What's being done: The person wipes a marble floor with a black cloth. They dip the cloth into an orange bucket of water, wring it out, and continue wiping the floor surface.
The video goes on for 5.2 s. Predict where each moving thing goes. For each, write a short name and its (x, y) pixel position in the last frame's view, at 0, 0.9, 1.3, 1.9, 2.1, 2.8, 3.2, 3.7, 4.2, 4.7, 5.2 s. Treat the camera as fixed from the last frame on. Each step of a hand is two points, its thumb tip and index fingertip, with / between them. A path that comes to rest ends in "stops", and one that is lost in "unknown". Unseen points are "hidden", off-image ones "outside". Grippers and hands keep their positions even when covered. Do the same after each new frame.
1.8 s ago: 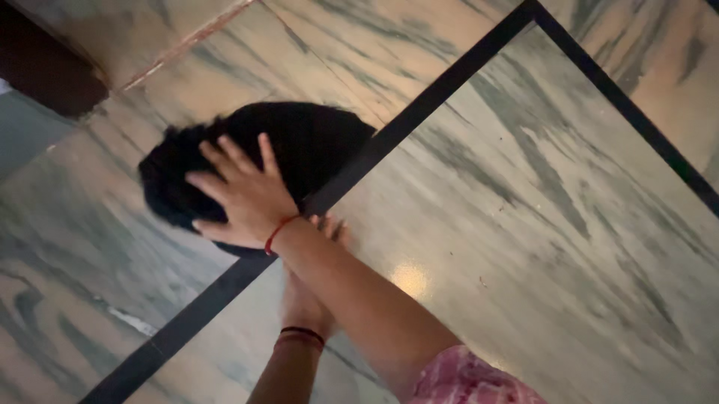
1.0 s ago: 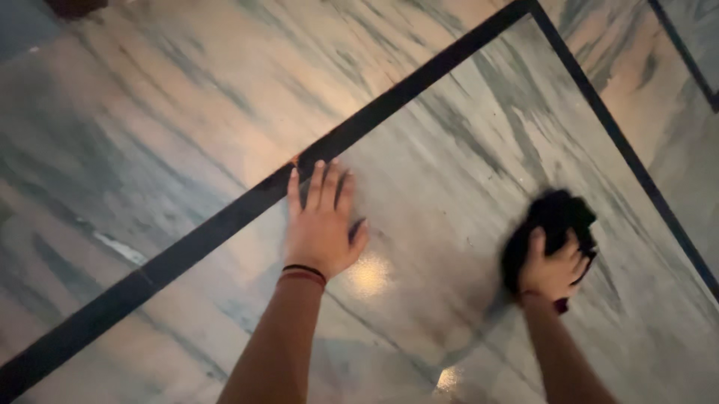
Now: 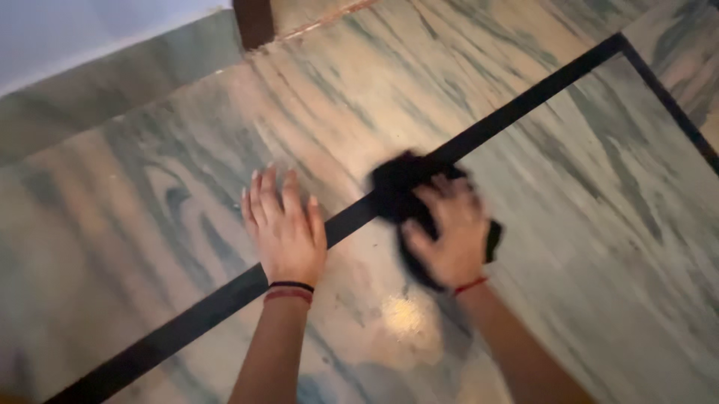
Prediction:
black cloth: (433, 215) (407, 31) (290, 90) (384, 60) (502, 98) (315, 198) (150, 369) (356, 146) (116, 185) outside (370, 189)
left hand: (312, 201)/(290, 173) (336, 199)/(309, 161) (338, 201)/(310, 165) (337, 201)/(308, 168) (336, 201)/(307, 166) (226, 322)/(194, 297) outside (151, 379)/(108, 349) (164, 372)/(126, 341) (182, 370)/(141, 340) (165, 374)/(124, 342)
right hand: (409, 226)/(423, 190) (372, 43)/(394, 6) (246, 110)/(263, 70) (355, 74)/(368, 35) (467, 97)/(497, 71) (271, 227)/(290, 179) outside/(103, 379) (321, 157)/(353, 112) (72, 225)/(73, 163) outside (336, 206)/(360, 163)

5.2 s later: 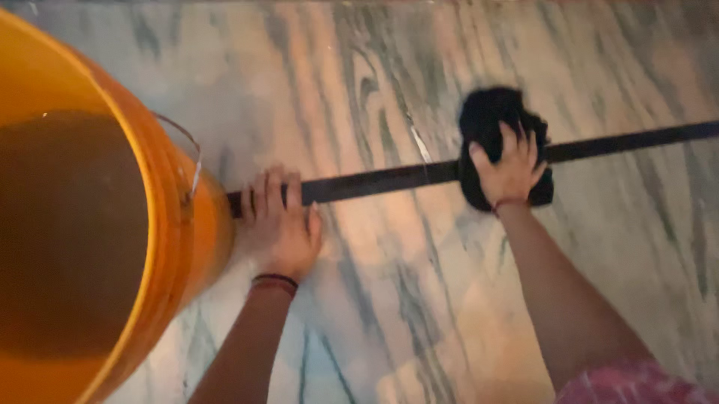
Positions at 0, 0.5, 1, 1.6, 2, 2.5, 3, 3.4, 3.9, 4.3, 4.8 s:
black cloth: (503, 146) (363, 286) (448, 297) hidden outside outside outside outside outside outside hidden
orange bucket: (95, 219) (95, 219) (95, 219) (95, 219) (60, 207) (40, 223) outside outside outside outside outside
left hand: (314, 212)/(293, 173) (311, 204)/(292, 171) (343, 220)/(379, 199) unknown
right hand: (469, 149)/(502, 122) (341, 336)/(338, 293) (478, 313)/(395, 247) unknown

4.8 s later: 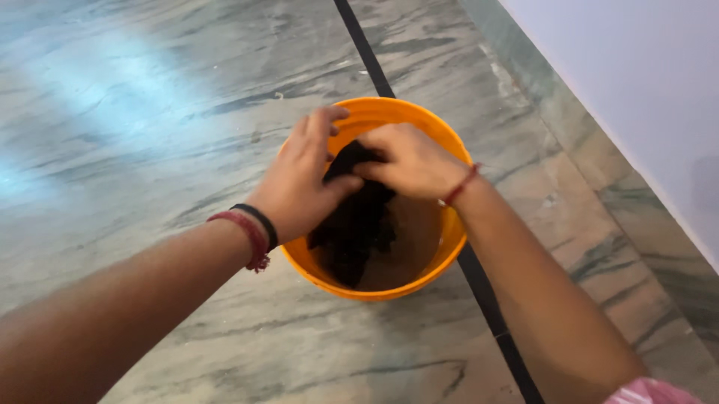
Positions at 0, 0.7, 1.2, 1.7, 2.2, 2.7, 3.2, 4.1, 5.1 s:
black cloth: (354, 213) (376, 90) (370, 224) (365, 207) (350, 138) (371, 230) (363, 202) (350, 142) (353, 162)
left hand: (352, 174)/(342, 129) outside (368, 214)/(376, 202) (365, 192)/(384, 178) outside (364, 217)/(368, 204) (367, 181)/(357, 146) (336, 25)/(327, 30) (371, 75)/(372, 41)
right hand: (359, 175)/(354, 165) outside (397, 202)/(384, 204) (397, 189)/(374, 176) (386, 147)/(380, 116) (392, 218)/(387, 210) (385, 165)/(381, 158) (396, 102)/(396, 124) (351, 113)/(355, 81)

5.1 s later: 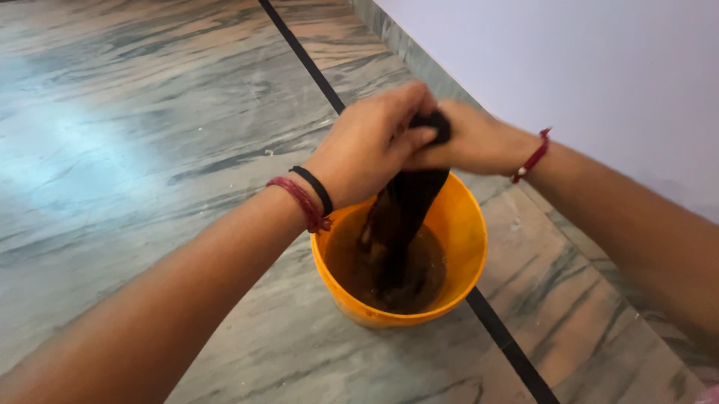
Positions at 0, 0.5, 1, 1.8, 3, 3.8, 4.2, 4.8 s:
black cloth: (404, 202) (388, 275) (442, 135) (395, 226) (388, 240) (401, 200) (403, 177) (392, 246)
left hand: (423, 137)/(422, 114) (358, 227)/(364, 204) (402, 242)/(398, 215) (427, 175)/(405, 168) (381, 242)/(375, 205) (398, 162)/(403, 156) (404, 185)/(394, 157) (347, 255)/(357, 254)
right hand: (402, 165)/(392, 140) (394, 292)/(374, 282) (490, 19)/(472, 11) (411, 186)/(402, 179) (392, 220)/(380, 215) (405, 192)/(387, 160) (427, 132)/(419, 130) (408, 249)/(394, 240)

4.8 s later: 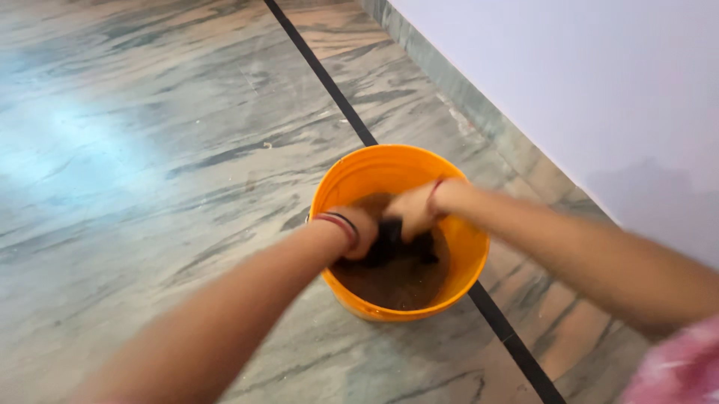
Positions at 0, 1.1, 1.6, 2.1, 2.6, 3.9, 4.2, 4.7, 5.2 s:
black cloth: (391, 241) (440, 151) (383, 257) (433, 158) (398, 161) (427, 138) (408, 172) (401, 195) (388, 205)
left hand: (345, 250)/(356, 249) (405, 255)/(416, 222) (377, 250)/(383, 246) (426, 111)/(435, 84) (325, 194)/(329, 154) (366, 181)/(341, 106) (401, 128)/(383, 86) (370, 198)/(383, 172) (390, 229)/(393, 222)
right hand: (407, 245)/(393, 236) (472, 106)/(464, 86) (434, 224)/(409, 192) (412, 207)/(405, 156) (422, 145)/(416, 117) (445, 143)/(426, 161) (422, 179)/(372, 197) (405, 233)/(411, 192) (412, 186)/(385, 157)

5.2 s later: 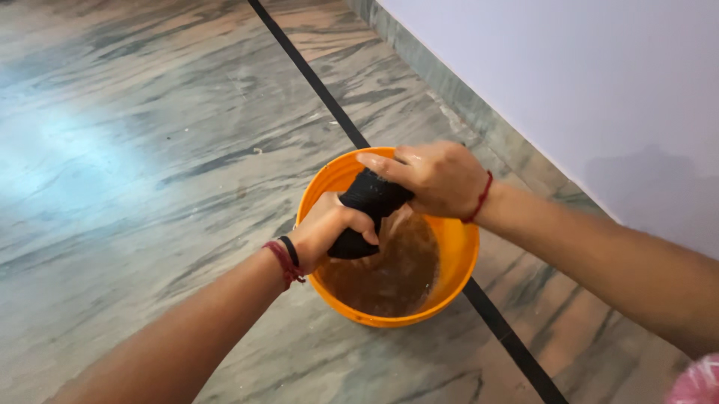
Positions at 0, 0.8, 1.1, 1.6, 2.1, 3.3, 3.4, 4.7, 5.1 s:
black cloth: (371, 208) (394, 175) (385, 172) (415, 233) (380, 195) (408, 139) (434, 122) (461, 151) (481, 187)
orange bucket: (388, 238) (388, 238) (388, 238) (388, 238) (388, 238) (388, 238) (388, 238) (336, 46) (348, 47)
left hand: (374, 233)/(377, 224) (370, 212)/(326, 147) (414, 165)/(325, 95) (377, 183)/(380, 167) (374, 223)/(373, 185) (407, 237)/(377, 190) (426, 326)/(409, 272) (368, 61)/(344, 41) (398, 140)/(373, 100)
right hand: (396, 186)/(365, 159) (429, 189)/(370, 194) (417, 186)/(335, 188) (446, 279)/(386, 280) (402, 190)/(394, 165) (431, 145)/(442, 113) (446, 140)/(464, 105) (467, 171)/(481, 147) (488, 210)/(500, 189)

